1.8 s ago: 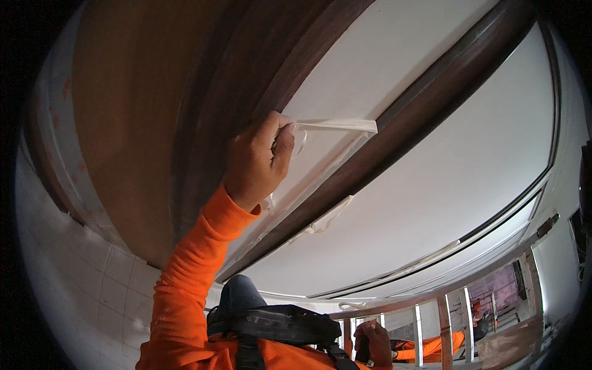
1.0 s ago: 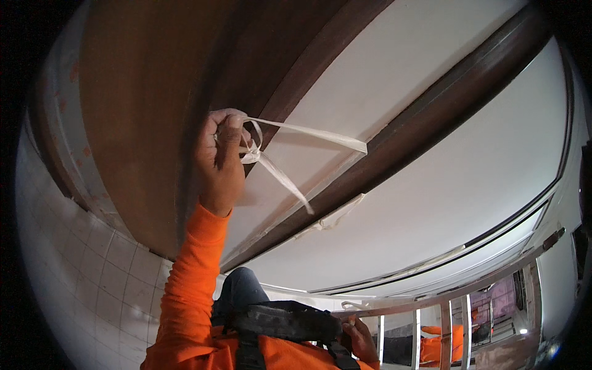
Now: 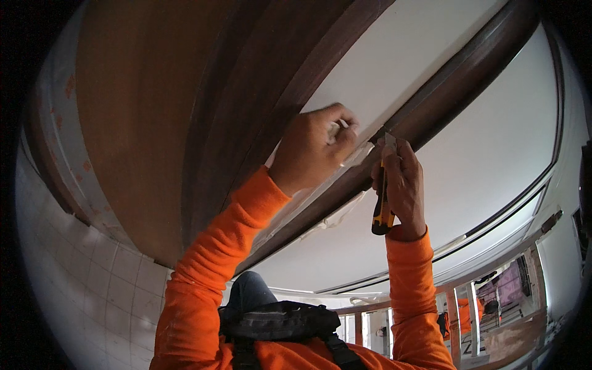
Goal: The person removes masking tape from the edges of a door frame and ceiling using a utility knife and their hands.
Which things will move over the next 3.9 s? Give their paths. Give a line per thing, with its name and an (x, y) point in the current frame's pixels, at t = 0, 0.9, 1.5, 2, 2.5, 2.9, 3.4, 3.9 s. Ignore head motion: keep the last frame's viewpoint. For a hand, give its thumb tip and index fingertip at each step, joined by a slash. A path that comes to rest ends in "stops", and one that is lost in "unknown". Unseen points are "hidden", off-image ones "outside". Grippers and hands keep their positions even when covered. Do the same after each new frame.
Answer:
yellow and black utility knife: (384, 188) (392, 187) (395, 190) (401, 187) (406, 189) (401, 191) (395, 197) (392, 198)
long tangled strip of masking tape: (347, 155) (369, 157) (370, 155) (320, 190) (370, 157) (372, 157) (366, 161) (358, 164)
left hand: (353, 128)/(348, 129) (370, 133)/(372, 124) (367, 134)/(367, 128) (341, 154)/(348, 144) (341, 167)/(346, 155) (346, 166)/(346, 155) (344, 176)/(341, 166) (335, 187)/(336, 172)
right hand: (390, 148)/(380, 152) (388, 141)/(386, 152) (394, 149)/(391, 157) (398, 144)/(397, 149) (396, 139)/(395, 149) (387, 145)/(383, 154) (386, 150)/(377, 154) (388, 158)/(380, 163)

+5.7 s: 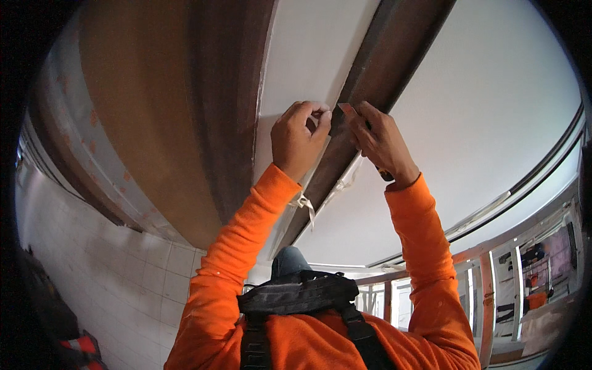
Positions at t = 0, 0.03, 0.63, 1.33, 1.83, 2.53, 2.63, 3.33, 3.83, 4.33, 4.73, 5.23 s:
yellow and black utility knife: (364, 141) (364, 140) (367, 141) (379, 158) (373, 189) (376, 212) (377, 213) (367, 219) (365, 224) (365, 232) (359, 220) (366, 148)
long tangled strip of masking tape: (302, 201) (302, 201) (302, 201) (302, 201) (302, 201) (302, 201) (302, 201) (302, 201) (302, 201) (302, 201) (302, 201) (339, 145)
left hand: (327, 116)/(323, 112) (328, 116)/(325, 112) (334, 111)/(329, 109) (341, 110)/(337, 106) (328, 104)/(321, 103) (333, 108)/(329, 107) (334, 107)/(330, 106) (336, 107)/(335, 105) (335, 98)/(331, 97) (317, 58)/(308, 57) (327, 115)/(333, 113) (323, 167)/(320, 176)
right hand: (350, 112)/(354, 122) (350, 113)/(353, 121) (350, 114)/(349, 117) (369, 131)/(362, 123) (369, 183)/(370, 183) (372, 192)/(365, 200) (373, 191)/(366, 199) (355, 190)/(350, 199) (357, 195)/(351, 205) (356, 203)/(352, 212) (357, 190)/(345, 201) (354, 107)/(350, 117)

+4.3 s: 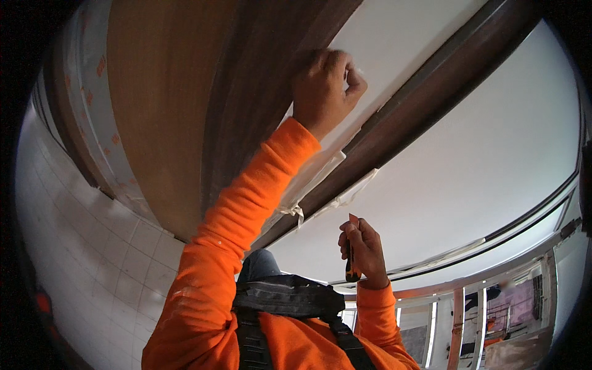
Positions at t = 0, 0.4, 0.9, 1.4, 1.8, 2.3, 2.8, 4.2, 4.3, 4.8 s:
yellow and black utility knife: (352, 252) (350, 240) (379, 174) (391, 171) (394, 170) (396, 175) (398, 174) (403, 226) (405, 231) (397, 246)
long tangled strip of masking tape: (295, 210) (295, 210) (341, 163) (342, 164) (297, 210) stops
left hand: (358, 76)/(351, 73) (350, 133)/(356, 133) (326, 181)/(322, 189) (326, 171)/(331, 172) (341, 148)/(343, 147) (371, 121)/(383, 105) (373, 126)/(377, 108) (374, 115)/(371, 113) (375, 115)/(371, 114) (366, 99)/(362, 95)
right hand: (350, 223)/(342, 231) (355, 211)/(339, 218) (380, 133)/(371, 141) (377, 127)/(372, 132) (380, 129)/(376, 134) (381, 130)/(376, 137) (384, 129)/(377, 134) (405, 195)/(395, 189) (407, 200)/(397, 194) (400, 215)/(390, 210)

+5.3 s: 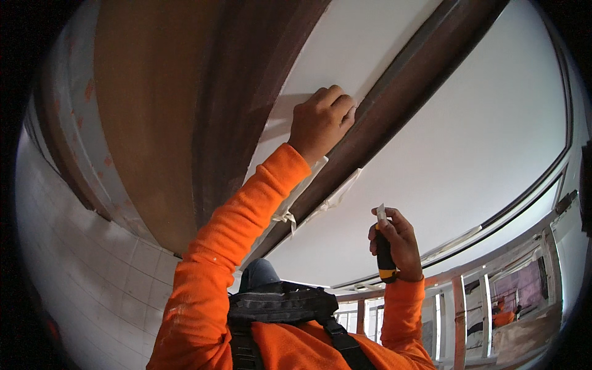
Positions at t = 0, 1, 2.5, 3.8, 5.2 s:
yellow and black utility knife: (384, 246) (373, 260) (355, 263) (399, 181) (358, 104)
left hand: (350, 108)/(349, 106) (357, 47)/(346, 45) (397, 75)/(386, 84) (404, 52)/(397, 49) (189, 281)/(185, 278)
right hand: (382, 218)/(373, 213) (371, 231)/(363, 227) (352, 237)/(344, 234) (408, 152)/(403, 127) (374, 77)/(369, 64)

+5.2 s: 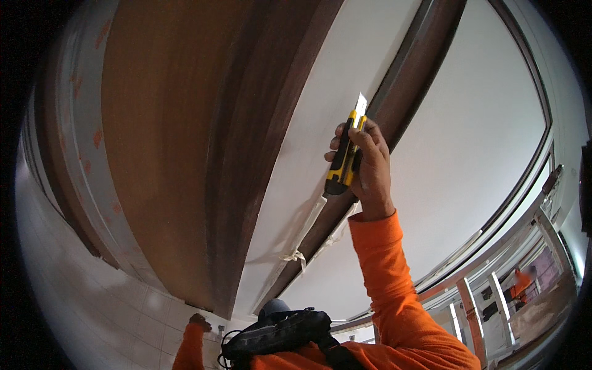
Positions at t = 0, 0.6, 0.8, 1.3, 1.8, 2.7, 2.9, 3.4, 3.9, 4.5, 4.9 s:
yellow and black utility knife: (346, 151) (353, 106) (355, 110) (354, 112) (360, 137) (396, 97) (400, 108) (399, 93) (417, 113) (433, 38) (412, 38)
right hand: (354, 128)/(350, 116) (352, 96)/(372, 95) (356, 93)/(371, 102) (359, 94)/(371, 103) (373, 119)/(380, 117) (385, 92)/(394, 96) (386, 106)/(393, 110) (385, 87)/(398, 89) (401, 99)/(406, 108) (414, 50)/(404, 44) (396, 52)/(391, 52)

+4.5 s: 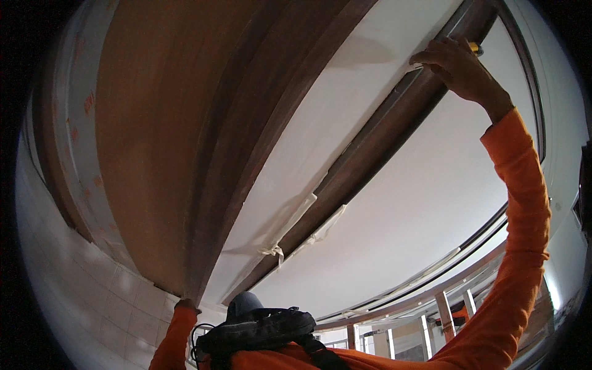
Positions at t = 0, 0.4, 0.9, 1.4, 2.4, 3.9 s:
yellow and black utility knife: (449, 55) (428, 51) (428, 53) (422, 50) hidden (354, 164)
left hand: (194, 310)/(191, 304) (237, 263)/(233, 261) (382, 114)/(384, 92) (397, 92)/(383, 89) (296, 217)/(296, 213) (173, 338)/(172, 341)
right hand: (427, 63)/(418, 54) (408, 60)/(403, 59) (408, 65)/(401, 64) (405, 69)/(399, 68) (469, 28)/(464, 21) (353, 162)/(345, 148)

